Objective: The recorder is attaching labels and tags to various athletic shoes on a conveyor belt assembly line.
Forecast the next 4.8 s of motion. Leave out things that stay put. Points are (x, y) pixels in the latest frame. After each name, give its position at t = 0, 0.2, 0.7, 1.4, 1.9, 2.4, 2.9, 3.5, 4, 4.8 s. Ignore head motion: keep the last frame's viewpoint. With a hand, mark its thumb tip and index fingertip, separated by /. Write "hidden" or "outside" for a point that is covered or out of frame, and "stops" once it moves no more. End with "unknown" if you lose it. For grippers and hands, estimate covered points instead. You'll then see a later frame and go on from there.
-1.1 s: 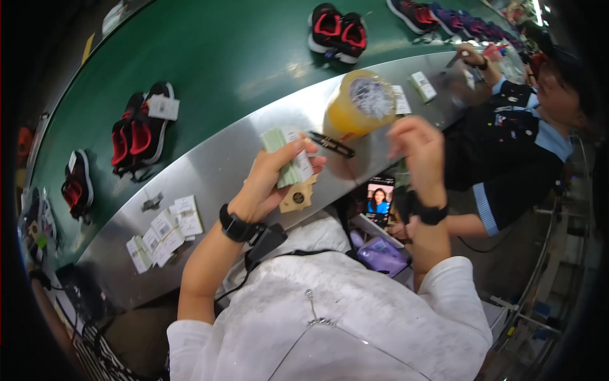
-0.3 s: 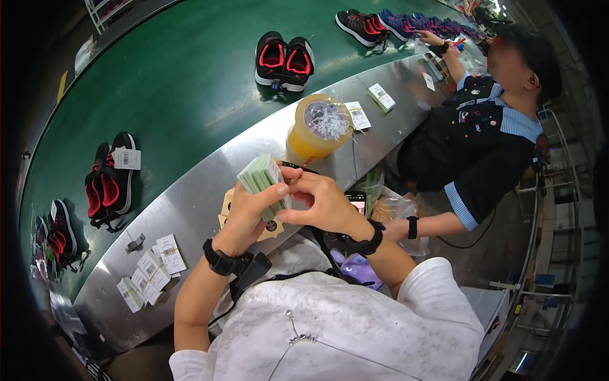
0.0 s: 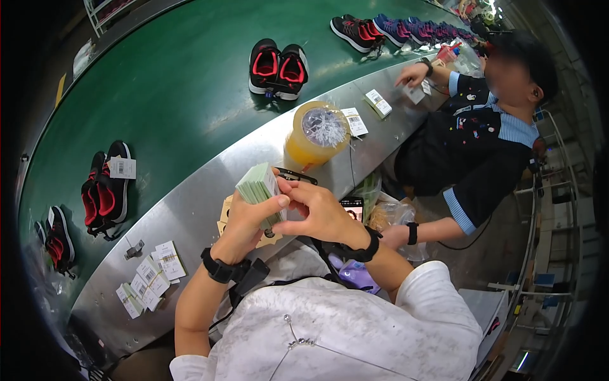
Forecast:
thick stack of green-edged barcode tags: (262, 190) (244, 190) (254, 193) (270, 176) (267, 168) (301, 163) (265, 163) (296, 187) (265, 163) (313, 142)
yellow rubber band: hidden hidden (288, 191) (353, 106) (385, 66) (322, 149) (309, 159) hidden hidden (320, 144)
left hand: (285, 196)/(282, 174) (266, 194)/(266, 168) (276, 202)/(275, 174) (291, 179)/(293, 157) (285, 170)/(291, 152) (319, 165)/(322, 147) (285, 170)/(284, 144) (296, 204)/(272, 150) (281, 164)/(280, 143) (333, 153)/(304, 129)
right hand: (281, 226)/(281, 196) (298, 208)/(285, 197) (302, 191)/(301, 184) (369, 102)/(364, 95) (394, 58)/(389, 56) (337, 155)/(332, 145) (363, 131)/(330, 110) (301, 163)/(286, 136) (306, 206)/(300, 181) (317, 184)/(324, 105)

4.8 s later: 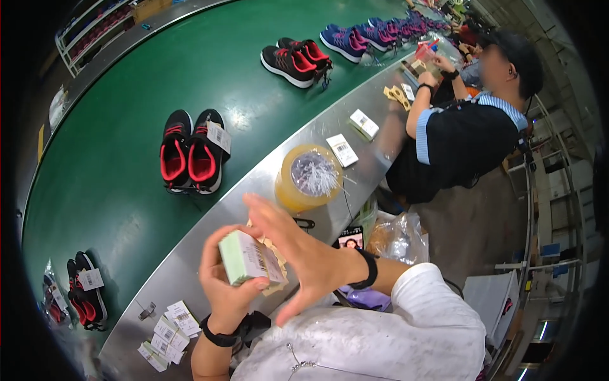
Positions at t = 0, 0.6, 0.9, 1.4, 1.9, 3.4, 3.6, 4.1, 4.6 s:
thick stack of green-edged barcode tags: (250, 260) (367, 111) (325, 133) (361, 133) (325, 144) hidden hidden hidden hidden
thin bundle of white barcode tags: (342, 150) (342, 150) (342, 150) (342, 150) (342, 150) (342, 150) (342, 150) (361, 132) (354, 101)
yellow rubber band: (259, 260) (368, 111) (327, 134) (362, 129) (324, 142) hidden hidden hidden hidden
left hand: (274, 273)/(245, 224) (206, 232)/(202, 217) (199, 242)/(196, 232) (201, 232)/(200, 226) (220, 226)/(220, 224) (271, 291)/(247, 243) (261, 280)/(235, 243) (237, 278)/(224, 258) (237, 278)/(226, 257)
right hand: (266, 300)/(247, 227) (365, 111)/(363, 113) (322, 151)/(337, 138) (361, 136)/(353, 137) (328, 157)/(333, 133) (299, 279)/(291, 231) (367, 176)/(365, 169) (364, 143)/(377, 132) (357, 113)/(367, 97)

